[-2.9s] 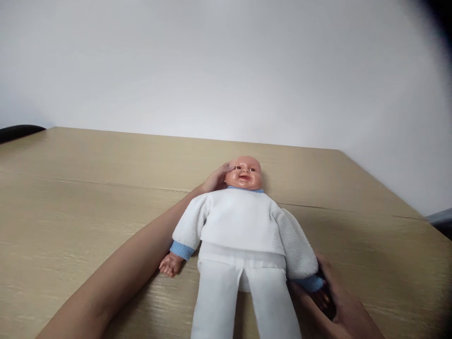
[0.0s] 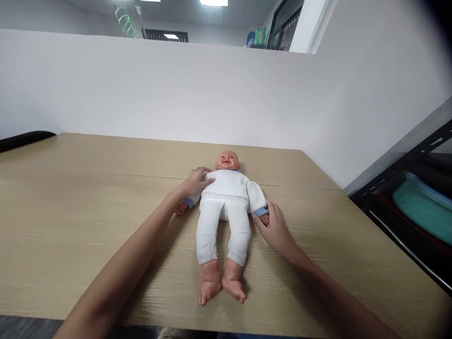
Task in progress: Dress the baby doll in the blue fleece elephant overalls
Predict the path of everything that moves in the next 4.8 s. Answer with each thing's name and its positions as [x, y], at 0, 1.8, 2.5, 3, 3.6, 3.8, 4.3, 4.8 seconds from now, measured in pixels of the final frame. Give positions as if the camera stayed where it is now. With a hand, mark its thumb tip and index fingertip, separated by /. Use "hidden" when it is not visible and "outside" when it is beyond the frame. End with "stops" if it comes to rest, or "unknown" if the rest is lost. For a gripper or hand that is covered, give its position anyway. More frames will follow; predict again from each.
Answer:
blue fleece elephant overalls: hidden outside [242, 274] [255, 235] [240, 207] [246, 206] [224, 203] [235, 206]
left hand: [215, 179]/[212, 173] outside [247, 239]/[242, 227] [251, 183]/[242, 166] [227, 148]/[224, 158] [228, 162]/[226, 167] [226, 145]/[220, 156] [228, 165]/[227, 166]
right hand: [255, 213]/[260, 200] outside [277, 239]/[268, 206] [262, 174]/[267, 176] [268, 157]/[277, 156] [277, 146]/[278, 147] [261, 154]/[259, 141] [246, 184]/[246, 173]

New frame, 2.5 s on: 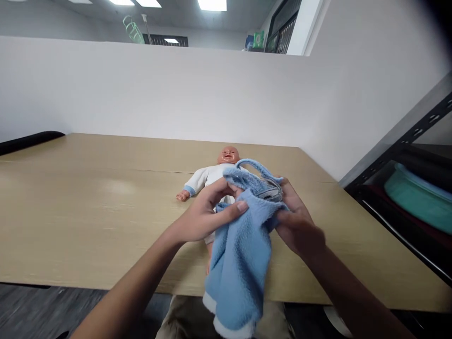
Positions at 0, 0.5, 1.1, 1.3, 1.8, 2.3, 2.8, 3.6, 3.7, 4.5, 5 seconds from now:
blue fleece elephant overalls: [244, 235] [254, 209] [242, 188] [246, 188] [228, 181] [237, 188] [236, 188] [233, 187] [233, 192] [235, 186] [240, 191]
left hand: [248, 204]/[243, 200] [250, 165]/[243, 152] [230, 138]/[227, 148] [231, 149]/[229, 155] [229, 133]/[224, 144] [231, 151]/[230, 155] [240, 156]/[240, 157] [229, 165]/[231, 160] [218, 184]/[223, 177] [206, 192]/[214, 190] [225, 184]/[219, 197]
right hand: [272, 207]/[266, 186] [261, 160]/[265, 161] [266, 146]/[273, 145] [274, 137]/[274, 138] [259, 144]/[257, 133] [246, 170]/[246, 162] [254, 200]/[242, 188] [240, 201]/[223, 191] [241, 192]/[226, 181] [242, 182]/[228, 182] [265, 215]/[235, 199]

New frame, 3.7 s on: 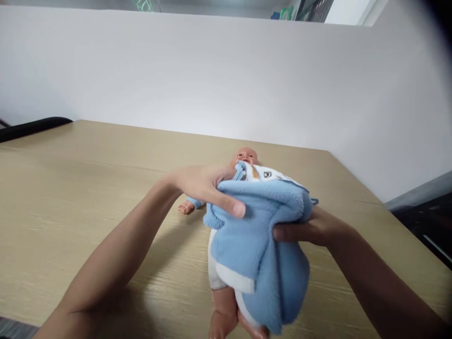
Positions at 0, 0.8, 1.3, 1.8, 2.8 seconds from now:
blue fleece elephant overalls: [260, 235] [263, 225] [276, 244] [270, 263] [244, 263]
left hand: [239, 227]/[244, 206] [218, 243]/[231, 235] [257, 245]/[240, 256] [248, 263]/[249, 234] [224, 265]/[221, 253]
right hand: [273, 238]/[247, 207] [274, 219]/[247, 205] [326, 303]/[260, 242] [266, 270]/[251, 240] [251, 264]/[250, 266]

